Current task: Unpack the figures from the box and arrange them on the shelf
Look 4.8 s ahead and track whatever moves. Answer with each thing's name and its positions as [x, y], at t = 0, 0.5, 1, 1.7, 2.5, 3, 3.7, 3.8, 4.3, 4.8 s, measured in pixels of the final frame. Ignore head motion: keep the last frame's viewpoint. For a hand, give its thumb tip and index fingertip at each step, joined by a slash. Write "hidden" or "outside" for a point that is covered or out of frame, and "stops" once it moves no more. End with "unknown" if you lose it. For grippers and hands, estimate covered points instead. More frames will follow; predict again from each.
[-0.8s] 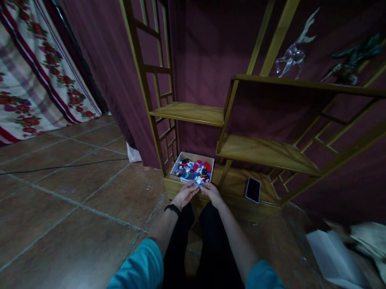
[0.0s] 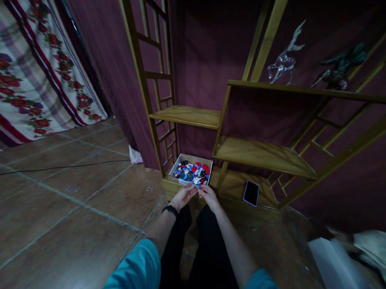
small cartoon figure on blue base: [197, 183] [193, 182] [192, 185] [196, 194] [213, 177] [230, 165] [224, 149] stops
left hand: [195, 186]/[194, 184] [190, 184]/[191, 185] [193, 193]/[189, 186] [195, 205]/[193, 194] [212, 185]/[211, 174] [229, 171]/[228, 161] [210, 172]/[208, 168] [206, 173]/[205, 170] [195, 182]/[194, 179] [186, 190]/[185, 187]
right hand: [198, 190]/[198, 188] [196, 198]/[196, 194] [199, 199]/[200, 192] [198, 204]/[199, 193] [214, 188]/[214, 176] [229, 174]/[227, 164] [224, 155]/[225, 148] [223, 155]/[224, 148] stops

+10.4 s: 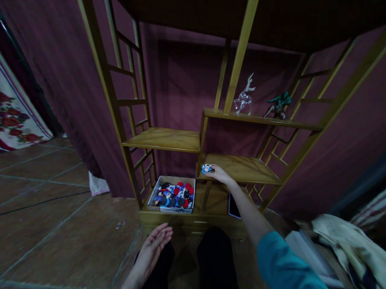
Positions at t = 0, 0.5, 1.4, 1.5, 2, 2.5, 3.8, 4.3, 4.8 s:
left hand: [165, 234]/[166, 224] [164, 234]/[166, 224] [161, 234]/[163, 225] [160, 234]/[162, 225] [158, 225]/[155, 219] [161, 192]/[162, 189] [168, 202]/[172, 198] [168, 198]/[171, 197] unknown
right hand: [206, 175]/[204, 170] [206, 174]/[204, 170] [214, 170]/[210, 163] [213, 171]/[210, 164] [219, 173]/[218, 166] [186, 202]/[179, 201] [183, 205]/[179, 200] [175, 193]/[174, 187] [175, 195]/[173, 192]

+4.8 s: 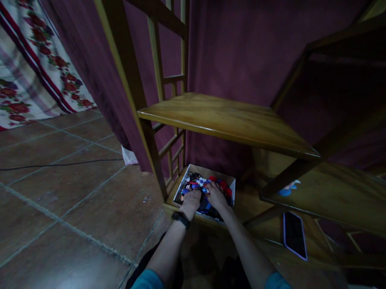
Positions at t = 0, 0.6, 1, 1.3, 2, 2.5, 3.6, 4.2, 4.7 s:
small cartoon figure in blue outfit: hidden hidden [215, 196] [219, 191] [220, 184] [219, 184] [218, 185] stops
round blue figure base: hidden hidden [201, 185] [206, 184] [212, 185] [212, 185] [213, 188] stops
right hand: [208, 193]/[205, 188] [214, 185]/[215, 180] [218, 195]/[219, 191] [221, 190]/[222, 187] [220, 186]/[221, 181] [220, 186]/[220, 180] [219, 188]/[217, 181] stops

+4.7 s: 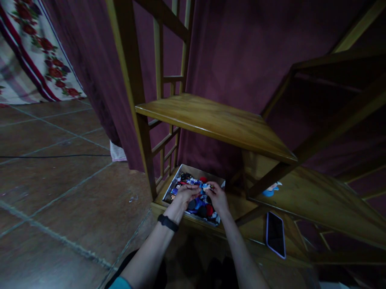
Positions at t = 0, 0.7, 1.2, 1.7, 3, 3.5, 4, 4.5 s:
small cartoon figure in blue outfit: [206, 188] [207, 189] [206, 190] [204, 183] [202, 182] [204, 180] [206, 183] [205, 185]

